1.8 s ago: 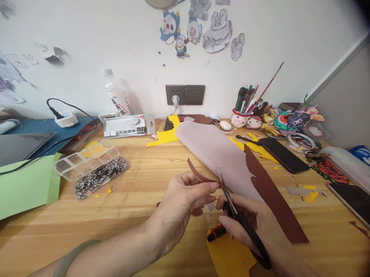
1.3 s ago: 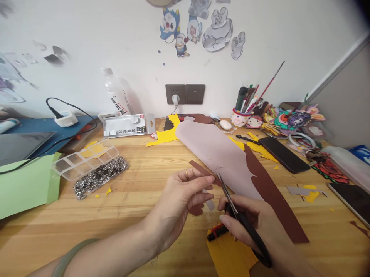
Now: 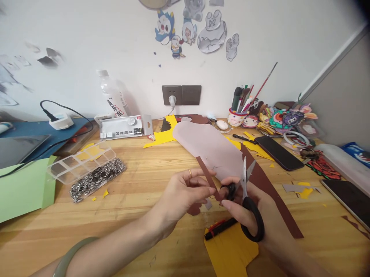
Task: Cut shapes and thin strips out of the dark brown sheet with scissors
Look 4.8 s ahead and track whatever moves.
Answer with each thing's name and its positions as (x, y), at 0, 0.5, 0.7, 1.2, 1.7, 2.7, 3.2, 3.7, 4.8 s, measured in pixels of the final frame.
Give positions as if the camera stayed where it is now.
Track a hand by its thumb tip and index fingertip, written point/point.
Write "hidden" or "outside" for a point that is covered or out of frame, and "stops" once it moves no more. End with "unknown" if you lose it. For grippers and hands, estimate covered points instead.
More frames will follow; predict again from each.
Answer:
black-handled scissors: (244, 200) (238, 202) (236, 203) (235, 203) (234, 202) (233, 215) (232, 215) stops
thin dark brown strip: (209, 177) (210, 183) (209, 185) (207, 185) (205, 183) (219, 211) (224, 214) (222, 211) (222, 210)
left hand: (217, 188)/(218, 178) (210, 174)/(211, 176) (207, 169)/(208, 170) (203, 165)/(204, 168) (201, 165)/(203, 165) (215, 180)/(210, 187) (214, 180)/(212, 188) (214, 180)/(212, 187) (211, 178)/(211, 188)
right hand: (220, 199)/(222, 184) (218, 204)/(218, 191) (217, 206)/(217, 194) (215, 205)/(217, 192) (215, 207)/(215, 194) (215, 217)/(210, 219) (215, 215)/(212, 220) (214, 217)/(214, 224) (220, 220)/(216, 223)

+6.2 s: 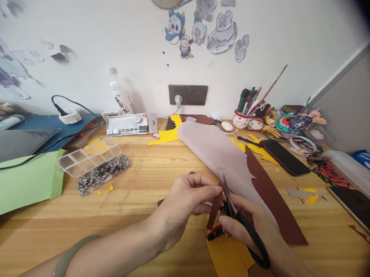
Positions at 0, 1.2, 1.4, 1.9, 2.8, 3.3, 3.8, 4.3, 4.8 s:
black-handled scissors: (236, 216) (238, 215) (238, 215) (237, 214) (261, 201) (254, 202) (250, 202) (247, 206) (257, 203)
thin dark brown strip: (215, 208) (216, 204) (211, 201) (206, 193) (226, 191) (214, 179) (213, 179) (212, 172) (226, 190)
left hand: (222, 188)/(219, 194) (222, 186)/(220, 194) (222, 183)/(220, 192) (219, 179)/(216, 190) (222, 182)/(220, 214) (219, 180)/(218, 186) (216, 178)/(215, 184) (219, 179)/(217, 168) (232, 203)/(227, 171)
right hand: (219, 219)/(212, 212) (218, 217)/(217, 216) (220, 217)/(222, 220) (219, 217)/(225, 222) (233, 195)/(240, 184) (228, 196)/(234, 186) (224, 199)/(230, 188) (224, 202)/(229, 191) (229, 198)/(233, 183)

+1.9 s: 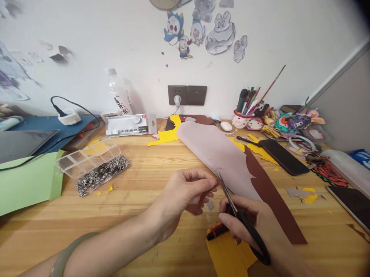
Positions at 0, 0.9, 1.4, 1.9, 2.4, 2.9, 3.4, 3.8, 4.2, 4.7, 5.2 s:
black-handled scissors: (236, 213) (260, 200) (253, 202) (249, 202) (246, 206) (256, 202) (251, 204) (246, 206) (251, 206) (242, 216) (239, 216)
thin dark brown strip: (205, 193) (225, 191) (213, 179) (212, 179) (211, 171) (225, 189) (228, 198) (224, 201) (226, 195) (224, 194) (221, 192)
left hand: (218, 179)/(215, 189) (221, 182)/(219, 214) (218, 180)/(217, 186) (215, 177)/(215, 184) (218, 179)/(216, 168) (231, 203)/(226, 171) (229, 196)/(227, 186) (225, 191)/(220, 198) (221, 185)/(218, 191) (220, 180)/(214, 187) (217, 178)/(212, 187)
right hand: (218, 217)/(224, 222) (232, 195)/(239, 183) (227, 196)/(233, 186) (224, 199)/(229, 188) (224, 201)/(228, 191) (228, 198)/(232, 183) (227, 200)/(229, 185) (224, 203)/(224, 186) (228, 206)/(220, 197) (224, 224)/(221, 222) (220, 221)/(216, 215)

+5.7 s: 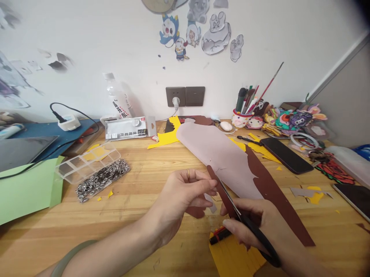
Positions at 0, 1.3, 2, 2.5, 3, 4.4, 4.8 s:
black-handled scissors: (240, 215) (249, 205) (245, 208) (243, 220) (241, 218) (255, 202) (251, 203)
thin dark brown strip: (222, 194) (218, 186) (219, 184) (214, 177) (213, 176) (214, 177) (218, 185)
left hand: (216, 179)/(212, 188) (215, 174)/(213, 182) (225, 192)/(225, 190) (221, 185)/(220, 170) (220, 185)/(221, 171) (222, 188)/(221, 166) (230, 201)/(230, 183)
right hand: (221, 223)/(219, 225) (228, 205)/(230, 208) (228, 212)/(228, 215) (223, 228)/(222, 221) (222, 225)/(226, 223) (229, 203)/(230, 185) (229, 203)/(228, 187)

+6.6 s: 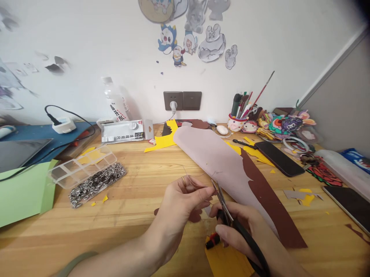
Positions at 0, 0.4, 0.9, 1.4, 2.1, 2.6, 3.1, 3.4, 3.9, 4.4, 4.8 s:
black-handled scissors: (233, 223) (232, 222) (233, 221) (234, 220) (234, 222) (233, 220) (252, 209) (253, 208) (250, 206) (234, 222) (232, 221)
thin dark brown strip: (198, 187) (197, 186) (195, 183) (195, 180) (200, 177) (201, 176) (204, 187) (207, 194) (202, 197) (194, 186) (192, 186)
left hand: (212, 188)/(206, 192) (215, 189)/(208, 195) (214, 187)/(209, 191) (212, 184)/(209, 187) (209, 181)/(209, 189) (208, 180)/(208, 187) (214, 191)/(213, 192) (219, 202)/(217, 198) (224, 203)/(218, 205) (214, 190)/(208, 193) (214, 189)/(208, 193)
right hand: (214, 227)/(211, 222) (214, 227)/(213, 222) (216, 225)/(217, 225) (217, 226)/(218, 226) (216, 226)/(220, 230) (215, 222)/(222, 230) (224, 207)/(229, 190) (226, 204)/(231, 190) (225, 206)/(226, 192) (218, 230)/(215, 221) (216, 230)/(215, 224)

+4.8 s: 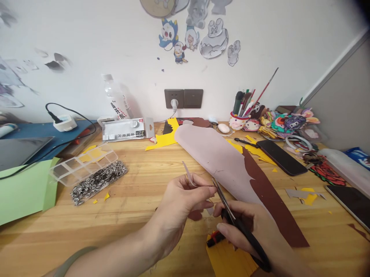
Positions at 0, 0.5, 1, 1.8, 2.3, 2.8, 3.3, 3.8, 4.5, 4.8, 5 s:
black-handled scissors: (234, 220) (233, 218) (245, 207) (249, 206) (246, 205) (243, 205) (245, 202) stops
thin dark brown strip: (194, 185) (193, 184) (208, 201) (206, 197) (209, 191) (208, 183) (172, 171) stops
left hand: (216, 188)/(210, 191) (215, 188)/(209, 192) (227, 210)/(218, 203) (228, 210)/(219, 198) (223, 197)/(214, 191) (209, 173)/(205, 178) (177, 166)/(174, 170) (168, 158)/(171, 156) (170, 176)/(174, 161) (171, 172)/(174, 163) (174, 182)/(174, 180)
right hand: (218, 228)/(216, 223) (216, 226)/(218, 226) (222, 208)/(222, 194) (224, 213)/(222, 194) unknown

